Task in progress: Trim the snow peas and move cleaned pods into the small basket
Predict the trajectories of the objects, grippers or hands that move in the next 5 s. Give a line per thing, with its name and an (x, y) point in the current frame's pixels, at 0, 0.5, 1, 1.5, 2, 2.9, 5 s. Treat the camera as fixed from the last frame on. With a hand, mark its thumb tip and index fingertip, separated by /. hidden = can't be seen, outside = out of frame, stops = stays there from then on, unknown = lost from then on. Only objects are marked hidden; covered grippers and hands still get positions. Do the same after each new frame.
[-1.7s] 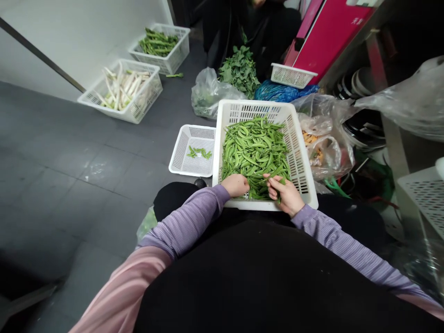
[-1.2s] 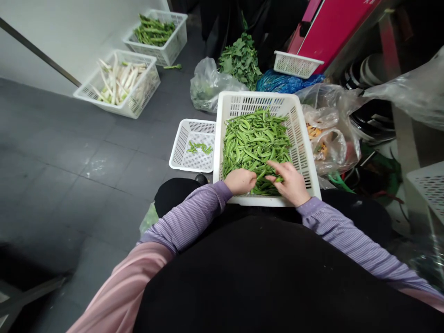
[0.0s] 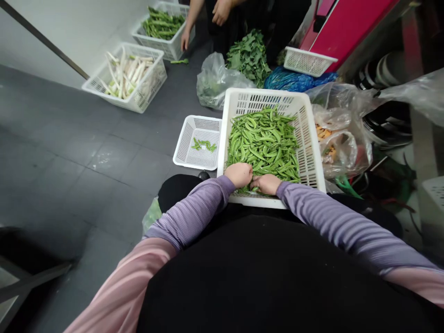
bunch of green snow peas: (255, 189) (282, 185) (279, 178) (273, 188) (283, 190) (273, 176) (286, 185)
left hand: (251, 173)/(251, 175) (267, 185)/(267, 190) (258, 179)/(254, 182) (258, 187)/(258, 187) (252, 172)/(249, 175) (261, 177)/(260, 185) (273, 182)/(271, 186)
right hand: (254, 188)/(253, 189) (276, 175)/(274, 176) (272, 180)/(270, 177) (263, 177)/(268, 181) (272, 187)/(274, 186) (264, 183)/(265, 183) unknown

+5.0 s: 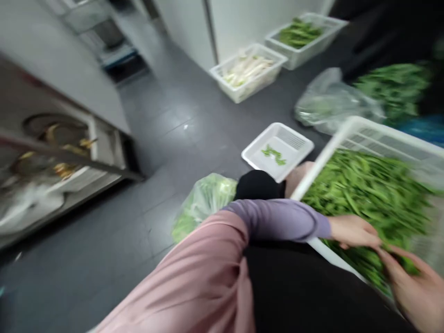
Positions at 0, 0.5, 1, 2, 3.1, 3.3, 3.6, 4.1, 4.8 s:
bunch of green snow peas: (401, 262) (381, 259) (363, 256) hidden (391, 246) (436, 263) (414, 260) (396, 241) (388, 248)

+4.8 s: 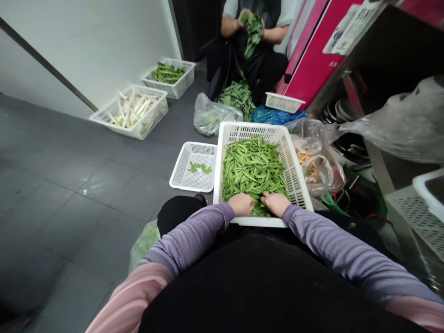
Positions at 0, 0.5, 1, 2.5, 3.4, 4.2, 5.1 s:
bunch of green snow peas: (271, 197) (272, 201) (286, 193) (253, 199) (274, 210) (263, 205) (265, 200)
left hand: (253, 204)/(252, 207) (258, 197)/(259, 200) unknown
right hand: (266, 202)/(264, 203) (267, 201)/(262, 200) (276, 186)/(277, 185) (248, 206)/(250, 203) (264, 206)/(258, 204) (258, 211)/(260, 207) (255, 193)/(258, 194)

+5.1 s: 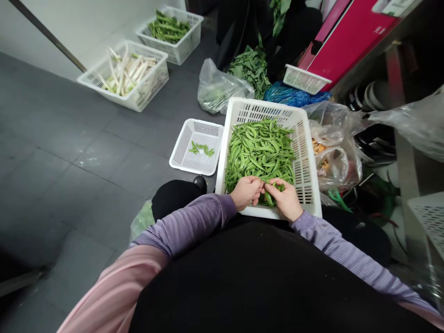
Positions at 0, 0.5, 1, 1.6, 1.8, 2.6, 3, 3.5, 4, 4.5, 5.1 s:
bunch of green snow peas: (271, 191) (255, 163) (277, 174) (303, 181) (291, 188) (306, 178) (241, 136) (199, 148) stops
bunch of green snow peas: hidden hidden hidden hidden hidden hidden hidden hidden (278, 170) (271, 184) (272, 189)
left hand: (261, 183)/(262, 189) (253, 201)/(250, 201) (261, 176)/(263, 182) (248, 199)/(246, 196) (268, 195)/(267, 188) (261, 198)/(256, 201) (250, 200)/(250, 201) (253, 201)/(252, 201) (266, 184)/(264, 191) (266, 183)/(269, 190) (263, 193)/(263, 199)
right hand: (264, 184)/(268, 186) (254, 164)/(257, 162) (273, 176)/(268, 173) (298, 173)/(295, 171) (289, 179)/(288, 179) (302, 163)/(301, 170) (231, 123)/(231, 125) (270, 156)/(276, 158) (275, 170)/(274, 167) (274, 185)/(270, 182) (276, 186)/(273, 186)

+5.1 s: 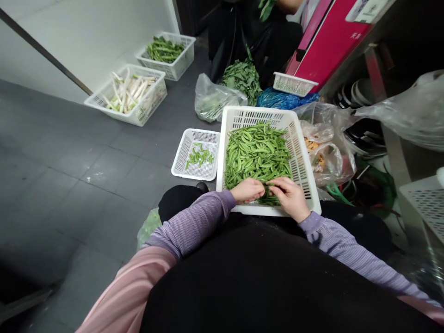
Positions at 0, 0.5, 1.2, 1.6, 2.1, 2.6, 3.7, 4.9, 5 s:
bunch of green snow peas: (268, 187) (277, 185) (281, 165) (274, 173) (271, 187) (277, 185) (265, 167) (287, 197) (280, 197)
left hand: (261, 192)/(261, 197) (266, 195)/(266, 200) (252, 201)/(257, 197) (258, 185)/(258, 190) (261, 187)/(263, 193) (264, 192)/(267, 194) (253, 200)/(256, 201) (254, 188)/(253, 188) (263, 196)/(262, 190)
right hand: (272, 184)/(268, 185) (275, 186)/(275, 183) (280, 167)/(274, 166) (271, 172)/(265, 171) (269, 186)/(264, 187) (278, 180)/(276, 179) (268, 168)/(265, 168) (279, 194)/(281, 196) (276, 196)/(279, 198)

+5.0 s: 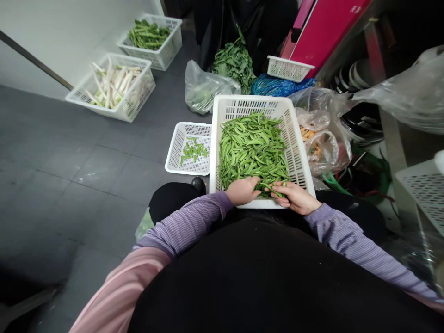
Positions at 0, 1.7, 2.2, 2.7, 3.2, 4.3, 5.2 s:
bunch of green snow peas: (275, 190) (264, 158) (267, 175) (274, 174) (262, 189) (261, 172) (276, 162)
left hand: (257, 189)/(257, 183) (252, 189)/(253, 192) (255, 175)/(256, 180) (251, 193)/(251, 196) (254, 191)/(251, 197) (249, 175)/(249, 180) (246, 183)/(244, 187)
right hand: (269, 189)/(273, 191) (259, 162)/(261, 161) (263, 176)/(260, 174) (263, 172)/(265, 171) (259, 191)/(258, 189) (257, 172)/(252, 170) (265, 162)/(269, 160)

